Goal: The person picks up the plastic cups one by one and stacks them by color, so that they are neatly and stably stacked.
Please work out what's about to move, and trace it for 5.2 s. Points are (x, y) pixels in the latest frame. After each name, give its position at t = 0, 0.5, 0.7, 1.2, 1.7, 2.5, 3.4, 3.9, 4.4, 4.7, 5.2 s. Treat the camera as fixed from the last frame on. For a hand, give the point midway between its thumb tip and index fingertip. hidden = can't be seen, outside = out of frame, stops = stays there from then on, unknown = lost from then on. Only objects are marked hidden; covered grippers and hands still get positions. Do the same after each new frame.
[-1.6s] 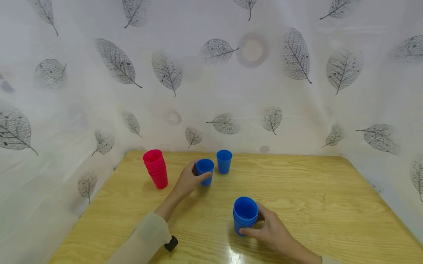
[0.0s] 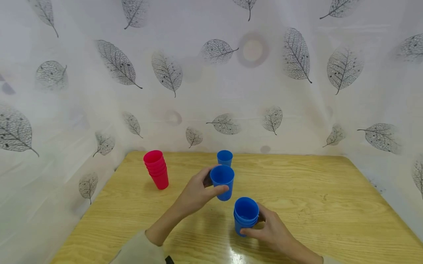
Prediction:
blue plastic cup: (223, 182) (233, 177) (239, 179) (247, 191) (246, 197) (249, 202) (247, 208) stops
left hand: (225, 177) (236, 171) (242, 174) (250, 185) (249, 192) (251, 197) (237, 189) (224, 183) (214, 174) (211, 169) (210, 164)

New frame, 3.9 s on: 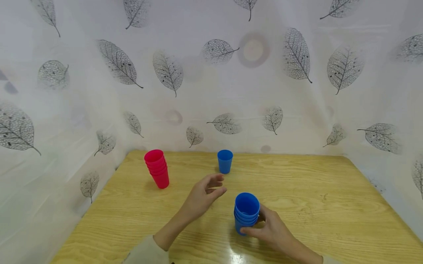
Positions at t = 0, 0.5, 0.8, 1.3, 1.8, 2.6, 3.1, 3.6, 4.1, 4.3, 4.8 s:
blue plastic cup: (225, 161) (225, 161) (225, 161) (225, 161) (225, 161) (225, 161) (225, 160) (223, 162) (219, 165) (218, 168) (216, 175)
left hand: (225, 182) (214, 173) (211, 168) (211, 163) (217, 160) (223, 157) (225, 156) (224, 157) (221, 161) (220, 163) (221, 170)

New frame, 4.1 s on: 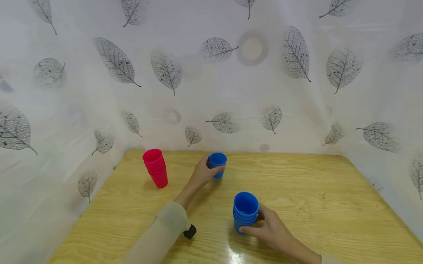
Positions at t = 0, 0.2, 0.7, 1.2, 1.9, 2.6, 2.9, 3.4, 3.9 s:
blue plastic cup: (217, 165) (217, 168) (217, 174) (215, 177) (217, 177) (235, 177) (245, 182) (250, 189) (248, 194)
left hand: (219, 161) (219, 163) (219, 169) (217, 172) (220, 172) (238, 174) (248, 178) (254, 186) (251, 190)

